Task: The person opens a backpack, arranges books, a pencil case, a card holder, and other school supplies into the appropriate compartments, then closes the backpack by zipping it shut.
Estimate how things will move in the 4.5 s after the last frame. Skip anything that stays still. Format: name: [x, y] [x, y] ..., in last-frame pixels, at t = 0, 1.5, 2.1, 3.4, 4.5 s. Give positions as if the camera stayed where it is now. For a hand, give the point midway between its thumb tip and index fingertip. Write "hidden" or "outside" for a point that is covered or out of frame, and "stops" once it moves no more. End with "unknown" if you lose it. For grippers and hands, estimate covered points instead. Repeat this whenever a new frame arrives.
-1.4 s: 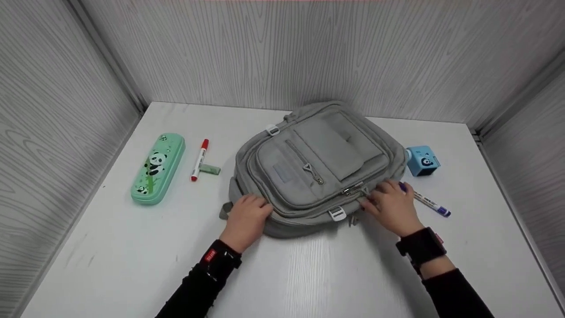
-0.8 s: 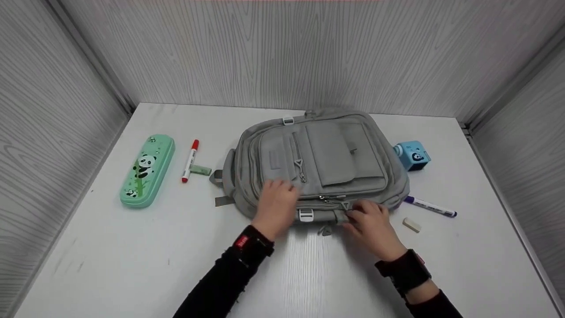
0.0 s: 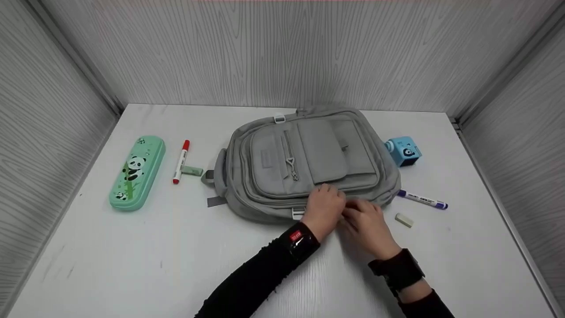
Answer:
gray backpack: [308, 164] [309, 164] [308, 164] [312, 175] [308, 177]
left hand: [335, 200] [235, 196] [258, 213] [238, 209] [241, 223]
right hand: [336, 210] [343, 206] [342, 199] [305, 225] [356, 203]

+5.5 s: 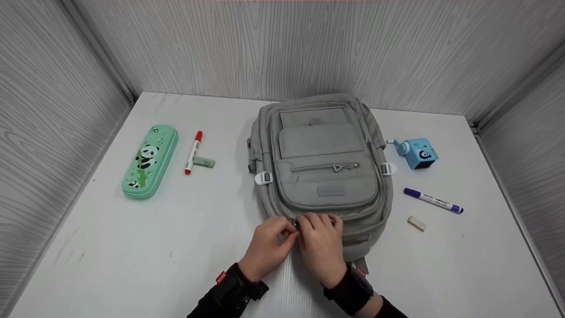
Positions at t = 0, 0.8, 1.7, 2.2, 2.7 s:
left hand: [291, 230] [257, 179] [247, 168] [148, 166] unknown
right hand: [297, 220] [301, 217] [317, 219] [348, 215] unknown

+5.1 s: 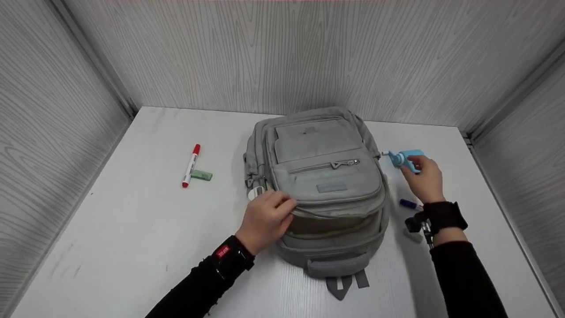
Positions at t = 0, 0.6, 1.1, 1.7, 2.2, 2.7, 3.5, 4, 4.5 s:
blue panda pencil sharpener: [411, 161] [412, 165] [420, 177] [348, 220] [335, 200] hidden hidden hidden hidden
left hand: [288, 202] [286, 205] [284, 191] [283, 187] [282, 188] [284, 208] [277, 210] [254, 182] unknown
right hand: [401, 160] [409, 167] [423, 175] [353, 218] [328, 191] [334, 210] [337, 234] [330, 238] unknown

